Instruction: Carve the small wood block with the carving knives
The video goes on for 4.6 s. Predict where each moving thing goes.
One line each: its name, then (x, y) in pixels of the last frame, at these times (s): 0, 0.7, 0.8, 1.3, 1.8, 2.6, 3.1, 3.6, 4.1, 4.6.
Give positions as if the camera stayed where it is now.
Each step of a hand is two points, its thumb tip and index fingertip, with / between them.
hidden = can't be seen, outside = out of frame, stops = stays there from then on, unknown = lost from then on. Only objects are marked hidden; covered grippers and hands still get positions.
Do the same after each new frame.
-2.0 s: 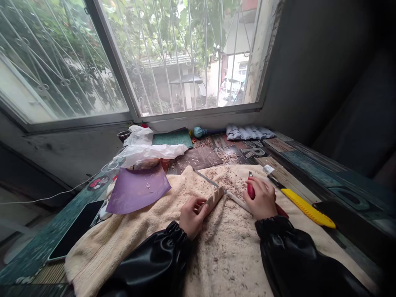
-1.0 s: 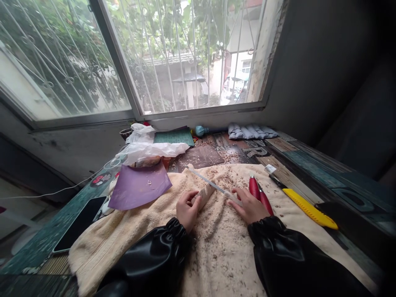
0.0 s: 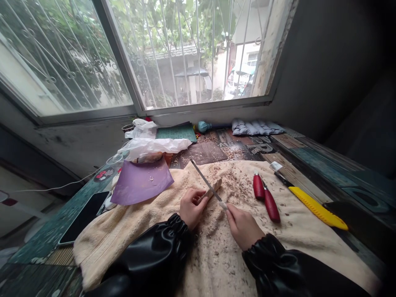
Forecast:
small wood block: (212, 191) (212, 191) (212, 191) (212, 192) (213, 196) (213, 191) (213, 191) (218, 194) stops
long thin metal file: (212, 189) (211, 189) (210, 189) (210, 190) (212, 192) (206, 187) (210, 192) (216, 198) stops
left hand: (208, 198)/(207, 194) (208, 199)/(206, 196) (208, 199)/(206, 196) (209, 200)/(207, 199) (210, 204)/(210, 205) (208, 199)/(206, 202) (207, 200)/(207, 201) (210, 203)/(210, 204) (211, 202)/(210, 204) (215, 207)/(214, 209)
right hand: (228, 210)/(222, 213) (228, 215)/(221, 208) (227, 214)/(221, 207) (230, 217)/(224, 209) (237, 220)/(229, 211) (226, 214)/(219, 205) (232, 220)/(227, 215) (234, 224)/(230, 225) (233, 227)/(230, 232) (235, 226)/(232, 233)

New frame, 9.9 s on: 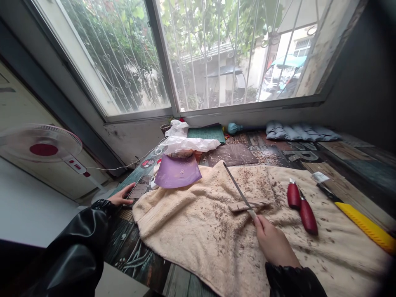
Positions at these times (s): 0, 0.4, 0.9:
left hand: (134, 201)/(137, 183) (133, 200)/(136, 181) (138, 188)/(135, 180)

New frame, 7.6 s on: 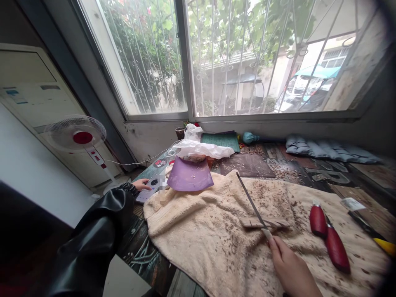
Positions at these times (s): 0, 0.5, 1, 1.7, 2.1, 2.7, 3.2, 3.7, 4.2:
small wood block: (264, 224) (264, 224) (264, 224) (267, 220) (259, 202) (263, 199) (259, 200) (260, 207) (260, 205)
long thin metal file: (255, 209) (254, 208) (254, 209) (256, 205) (251, 192) (251, 187) (249, 185) (250, 195) (251, 196)
right hand: (271, 240)/(266, 244) (271, 239)/(264, 243) (271, 239)/(265, 246) (271, 233)/(265, 238) (264, 213)/(262, 219) (265, 217)/(261, 213) (264, 216)/(259, 213) (268, 222)/(266, 229) (269, 222)/(267, 231)

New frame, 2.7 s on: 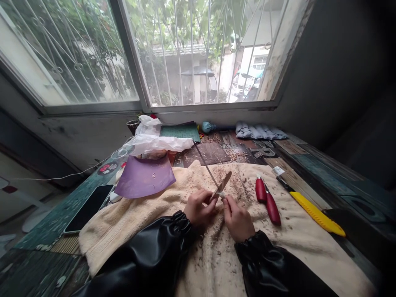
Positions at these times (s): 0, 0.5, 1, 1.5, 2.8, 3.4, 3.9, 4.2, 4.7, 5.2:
small wood block: (222, 186) (219, 187) (220, 193) (220, 191) (222, 195) (214, 183) (213, 187) (214, 188) (212, 185) (213, 184)
long thin metal file: (212, 176) (209, 174) (211, 184) (212, 185) (213, 183) (211, 188) (209, 184) (212, 186) stops
left hand: (216, 200)/(216, 199) (216, 201)/(217, 201) (214, 200)/(214, 200) (214, 200)/(213, 200) (216, 202)/(216, 203) (207, 191)/(205, 193) (208, 192)/(206, 194) (209, 194)/(208, 196) (208, 193)/(207, 195) (207, 192)/(206, 193)
right hand: (225, 202)/(222, 198) (224, 202)/(220, 199) (227, 206)/(227, 212) (228, 206)/(227, 214) (226, 206)/(226, 211) (224, 212)/(223, 218) (224, 206)/(223, 215) (225, 207)/(224, 216) (226, 211)/(225, 220) (226, 211)/(225, 221)

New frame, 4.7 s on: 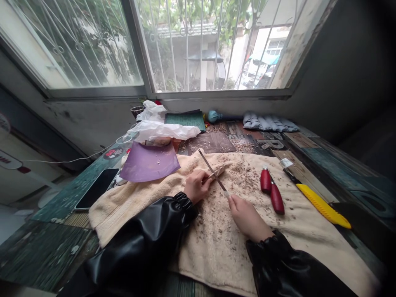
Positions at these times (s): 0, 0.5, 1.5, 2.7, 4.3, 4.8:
small wood block: (216, 173) (217, 172) (222, 178) (220, 179) (217, 182) (217, 182)
left hand: (212, 180)/(210, 182) (211, 179)/(209, 181) (215, 184)/(214, 185) (216, 184)/(214, 185) (94, 196)/(83, 190) (94, 201)/(83, 191)

